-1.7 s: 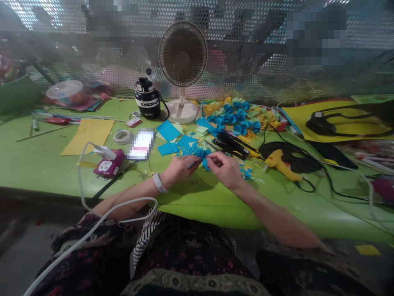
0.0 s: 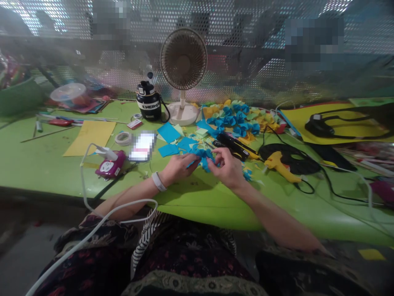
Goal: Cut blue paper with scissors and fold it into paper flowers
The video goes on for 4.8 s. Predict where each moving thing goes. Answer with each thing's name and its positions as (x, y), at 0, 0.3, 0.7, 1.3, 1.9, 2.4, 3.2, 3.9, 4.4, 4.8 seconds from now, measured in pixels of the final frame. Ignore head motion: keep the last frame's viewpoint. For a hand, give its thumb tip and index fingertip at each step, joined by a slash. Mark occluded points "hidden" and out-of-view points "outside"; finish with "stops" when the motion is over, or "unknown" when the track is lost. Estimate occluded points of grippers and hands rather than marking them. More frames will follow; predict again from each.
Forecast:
blue paper flower: (205, 156) (204, 154) (205, 151) (213, 148) (252, 107) hidden hidden hidden hidden hidden
blue paper sheet: hidden hidden hidden hidden hidden (191, 142) (188, 141) (190, 140) (194, 144) (208, 138)
left hand: (205, 160)/(206, 158) (203, 157)/(205, 153) (202, 155)/(206, 151) (201, 157)/(205, 150) (194, 151)/(201, 148) (189, 149)/(195, 146) (191, 145)/(194, 142) (194, 140)/(189, 144) (195, 140)/(189, 146) (192, 139)/(188, 140)
right hand: (214, 157)/(218, 151) (217, 158)/(217, 153) (220, 151)/(221, 147) (225, 148)/(224, 152) (258, 105)/(256, 117) (203, 147)/(202, 146) (196, 144)/(196, 142) (203, 139)/(206, 135) (207, 139)/(217, 149) (217, 133)/(220, 137)

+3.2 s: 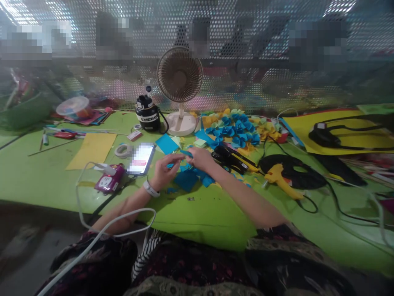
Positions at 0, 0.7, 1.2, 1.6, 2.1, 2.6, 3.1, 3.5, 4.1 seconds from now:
blue paper sheet: (185, 154) (186, 154) (190, 159) (204, 152) (190, 162) (194, 162) (194, 167) stops
left hand: (188, 159)/(191, 155) (190, 154)/(186, 157) (191, 155)/(186, 159) (189, 152)/(186, 152) (192, 156)/(191, 158) (194, 160)/(191, 159) (200, 169)/(200, 164) (200, 168)/(199, 165) (200, 168)/(198, 166)
right hand: (194, 155)/(194, 152) (200, 153)/(203, 147) (203, 153)/(214, 162) (213, 147)/(218, 150) (208, 158)/(203, 147) (206, 167)/(205, 165) (207, 166)/(210, 164) (208, 165)/(215, 158) (206, 167)/(211, 172)

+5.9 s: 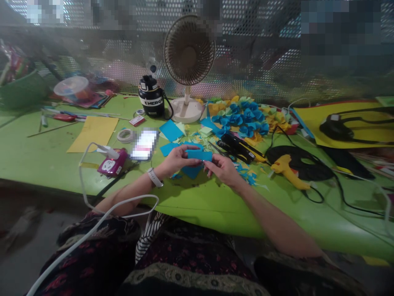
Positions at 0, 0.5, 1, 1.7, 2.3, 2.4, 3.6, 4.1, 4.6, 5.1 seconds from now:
blue paper sheet: (199, 155) (201, 158) (199, 156) (210, 142) (202, 162) (202, 161) (203, 161) (203, 161) (204, 163) (202, 166)
left hand: (207, 159)/(205, 147) (208, 162)/(207, 149) (206, 163)/(206, 147) (196, 141)/(193, 133) (204, 150)/(200, 153) (204, 151)/(202, 152) (209, 165)/(210, 161) (209, 165)/(209, 163) (208, 166)/(208, 164) (212, 170)/(207, 170)
right hand: (209, 160)/(213, 164) (209, 165)/(212, 166) (210, 164)/(215, 167) (220, 151)/(221, 155) (214, 163)/(208, 155) (214, 164)/(206, 162) (209, 160)/(214, 162) (209, 160)/(215, 162) (212, 157)/(217, 162) (210, 160)/(217, 168)

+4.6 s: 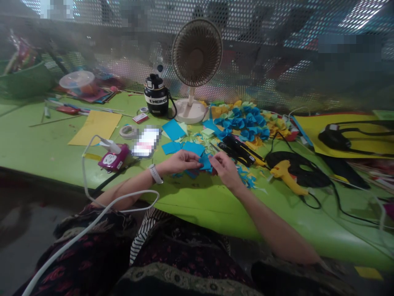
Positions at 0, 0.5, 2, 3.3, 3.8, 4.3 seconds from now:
blue paper sheet: (206, 163) (203, 165) (198, 154) (196, 145) stops
black-handled scissors: (221, 152) (221, 152) (222, 154) (209, 160) stops
left hand: (210, 165)/(209, 164) (213, 169)/(208, 169) (208, 151)/(202, 152) (203, 142)/(198, 144) stops
right hand: (213, 156)/(218, 162) (212, 160)/(218, 168) (231, 161)/(235, 158) (211, 166)/(218, 163) stops

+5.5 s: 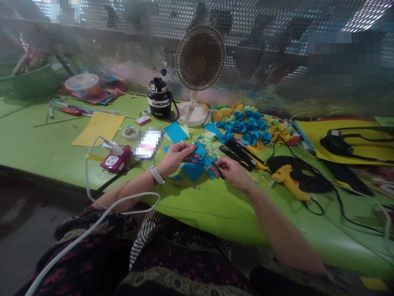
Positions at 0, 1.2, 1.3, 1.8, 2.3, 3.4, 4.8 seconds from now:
blue paper sheet: (199, 151) (199, 153) (200, 153) (199, 153) (199, 150) (199, 153) (176, 150)
black-handled scissors: (214, 164) (215, 165) (215, 165) (217, 163) (222, 152) (212, 153) (213, 152)
left hand: (205, 145)/(201, 147) (205, 148)/(202, 150) (205, 148)/(202, 150) (204, 147)/(200, 149) (203, 146)/(200, 146) (205, 149)/(196, 148) (182, 151)/(179, 145)
right hand: (212, 168)/(223, 168) (214, 169)/(225, 168) (214, 169)/(225, 169) (216, 168)/(227, 168) (220, 157)/(228, 159) (219, 152)/(221, 155) (213, 173)/(217, 174)

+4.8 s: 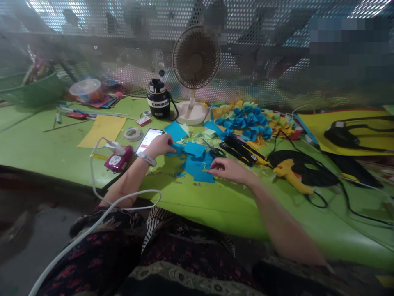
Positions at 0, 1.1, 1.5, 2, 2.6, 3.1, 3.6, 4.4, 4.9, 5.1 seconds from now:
small blue paper strip: (171, 153) (174, 150) (183, 145) (201, 153) (203, 156) (203, 156) (203, 156) (203, 153) (202, 153) (206, 155)
left hand: (183, 150)/(179, 144) (188, 138)/(184, 143) (195, 131)/(198, 137) (206, 144)/(207, 148) (212, 159)/(212, 155) (213, 158)/(213, 155) (212, 158)/(212, 155) (211, 153)/(210, 145) (210, 153)/(208, 141) (209, 153)/(207, 142)
right hand: (213, 170)/(217, 170) (214, 168)/(216, 169) (215, 159)/(214, 149) (213, 160)/(210, 158) (217, 157)/(217, 156) (216, 157)/(216, 156) (216, 157)/(218, 156) (211, 158)/(216, 164) (212, 156)/(217, 164) (215, 156)/(220, 163)

